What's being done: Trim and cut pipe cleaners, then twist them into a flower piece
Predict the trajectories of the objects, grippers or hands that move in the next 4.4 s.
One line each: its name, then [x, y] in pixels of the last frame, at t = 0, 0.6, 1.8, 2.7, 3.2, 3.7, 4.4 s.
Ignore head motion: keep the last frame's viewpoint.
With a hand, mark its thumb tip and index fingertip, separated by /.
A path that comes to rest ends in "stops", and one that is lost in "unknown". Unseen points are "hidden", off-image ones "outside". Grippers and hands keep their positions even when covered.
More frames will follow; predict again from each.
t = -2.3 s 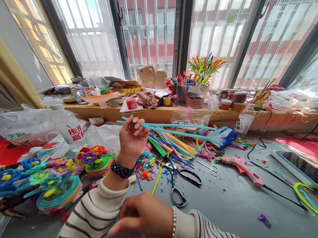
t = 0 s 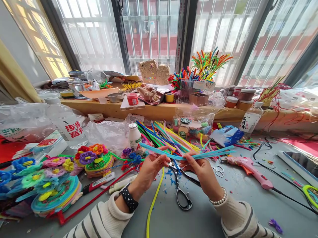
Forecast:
bunch of light blue pipe cleaners: [188, 156] [180, 152] [205, 139] [184, 165] [181, 168] [180, 170] [178, 168]
left hand: [165, 154]/[168, 149] [158, 151]/[158, 149] [155, 147]/[146, 136] [167, 160]/[167, 157] [168, 162]/[170, 157] [170, 163]/[170, 161] [166, 162]/[166, 164]
right hand: [189, 155]/[185, 157] [203, 146]/[198, 149] [224, 136]/[218, 136] [194, 155]/[191, 160] [184, 163]/[186, 171] [182, 168]/[181, 173] [184, 174]/[186, 182]

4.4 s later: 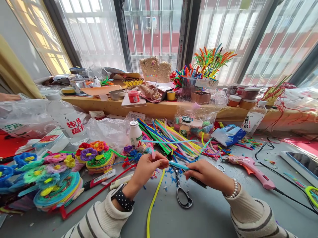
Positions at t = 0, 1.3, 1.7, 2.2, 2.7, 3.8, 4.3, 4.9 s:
bunch of light blue pipe cleaners: [179, 166] [179, 171] [181, 173] [182, 170] [180, 168] [177, 164] [179, 168] [179, 167]
left hand: [167, 160]/[167, 162] [176, 177]/[183, 172] [173, 175]/[175, 178] [171, 174]/[171, 178] [169, 170]/[170, 175] [165, 167]/[165, 170] [167, 166]/[166, 172] [166, 167]/[168, 171]
right hand: [185, 172]/[186, 179] [182, 173]/[182, 177] [180, 176]/[180, 174] [186, 174]/[185, 172] [185, 169]/[187, 173] [168, 201]/[163, 187] [137, 228]/[127, 219] [139, 234]/[134, 213]

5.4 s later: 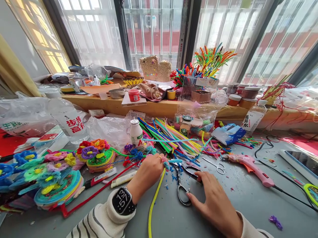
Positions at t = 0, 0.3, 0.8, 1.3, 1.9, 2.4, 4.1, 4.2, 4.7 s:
bunch of light blue pipe cleaners: [175, 161] [171, 153] [166, 146] [164, 145] [161, 141] [158, 139] [161, 143] [164, 144] [165, 145]
large black-handled scissors: [183, 177] [183, 177] [187, 179] [199, 188] [208, 205] [207, 195] [204, 179] [202, 177] [198, 178]
left hand: [164, 163]/[165, 165] [157, 161]/[161, 160] [155, 157]/[156, 153] [154, 155]/[158, 150] [155, 149]/[156, 148] [154, 148]/[154, 146] [163, 152]/[165, 157] stops
right hand: [191, 192]/[194, 175] [191, 189]/[193, 170] [201, 198]/[200, 194] [210, 209]/[211, 208] outside/[222, 233] [242, 228]/[210, 213] [273, 218]/[210, 204] [272, 218]/[208, 209] [261, 215]/[204, 214]

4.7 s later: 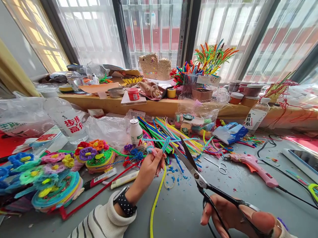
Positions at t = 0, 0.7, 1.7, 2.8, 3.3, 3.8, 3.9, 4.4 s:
bunch of light blue pipe cleaners: [165, 145] [176, 157] [181, 154] [167, 151] [163, 136] [168, 141] [175, 145] [185, 159]
large black-handled scissors: [201, 181] [198, 180] [206, 168] [223, 186] [221, 188] [205, 198] [202, 195] [202, 195]
left hand: [163, 151]/[165, 157] [170, 162]/[172, 160] [172, 166]/[174, 169] [149, 150]/[155, 147] [157, 151]/[158, 149] [167, 158]/[169, 157] [169, 162]/[172, 162] [170, 167]/[174, 167]
right hand: [269, 220]/[207, 216] [258, 213]/[202, 210] [250, 196]/[207, 189] [245, 211]/[233, 192] [243, 212]/[232, 194] [222, 205]/[212, 194] [208, 178]/[201, 167] [190, 161]/[189, 159]

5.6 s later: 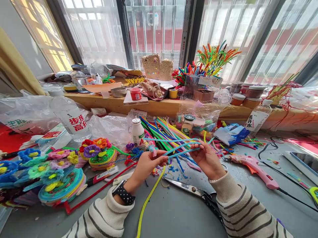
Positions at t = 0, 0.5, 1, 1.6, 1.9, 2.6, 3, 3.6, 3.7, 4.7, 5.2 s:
bunch of light blue pipe cleaners: [182, 149] [177, 151] [180, 151] [182, 154] [187, 151] [180, 154] [177, 152] [177, 153] [177, 153] [171, 152] [173, 154]
left hand: [168, 157]/[167, 153] [166, 156]/[165, 147] [167, 156]/[166, 151] [167, 157]/[168, 153] [166, 155]/[166, 153] [168, 157]/[169, 157] [165, 154]/[165, 149] [165, 153]/[165, 151] [165, 153]/[165, 152] [158, 150]/[159, 148] [161, 156]/[167, 149]
right hand: [199, 141]/[203, 148] [196, 143]/[200, 147] [197, 145]/[200, 146] [196, 146]/[199, 146] [202, 143]/[206, 144] [196, 145]/[197, 146] [196, 146]/[197, 147] [195, 147]/[197, 149] [195, 147]/[197, 148] [184, 156]/[181, 157] [184, 157]/[181, 159]

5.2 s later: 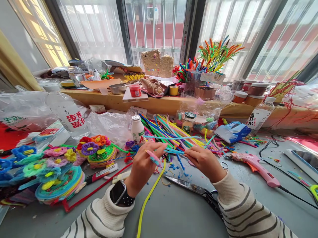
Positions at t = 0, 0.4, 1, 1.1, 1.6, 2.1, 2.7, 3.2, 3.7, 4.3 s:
bunch of light blue pipe cleaners: [173, 151] [175, 159] [178, 157] [178, 157] [177, 157] [179, 156] [178, 156] [177, 154] [161, 147] [158, 148]
left hand: [161, 154]/[167, 146] [168, 165]/[176, 158] [165, 159]/[172, 155] [164, 160]/[172, 155] [165, 160]/[173, 157] [164, 159]/[171, 156] [163, 159]/[170, 155] [163, 158]/[169, 155] [164, 150]/[163, 149] [158, 146]/[157, 143]
right hand: [185, 155]/[182, 157] [178, 161]/[177, 164] [185, 161]/[182, 155] [184, 160]/[182, 156] [185, 159]/[185, 160] [187, 158]/[184, 154] [187, 157]/[186, 158] [189, 154]/[189, 155] [248, 225]/[233, 213] [235, 216]/[223, 209]

